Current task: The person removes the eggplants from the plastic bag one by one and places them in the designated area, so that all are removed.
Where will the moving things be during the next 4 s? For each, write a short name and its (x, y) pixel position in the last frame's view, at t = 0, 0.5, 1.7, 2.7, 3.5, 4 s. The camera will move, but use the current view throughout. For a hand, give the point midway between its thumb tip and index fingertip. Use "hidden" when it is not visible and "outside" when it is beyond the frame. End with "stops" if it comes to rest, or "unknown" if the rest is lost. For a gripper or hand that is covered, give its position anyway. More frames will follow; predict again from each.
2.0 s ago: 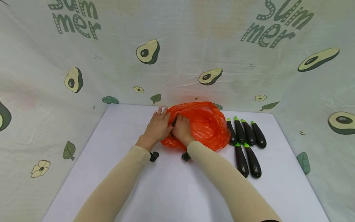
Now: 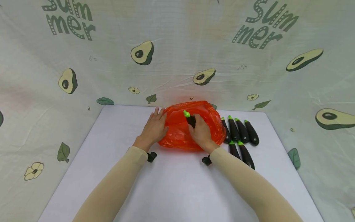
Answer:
dark purple eggplant with green stem: (192, 122) (198, 122) (235, 130) (262, 154) (260, 162) (258, 161)
right hand: (191, 121) (200, 115) (240, 124) (265, 145) (260, 154) (259, 152)

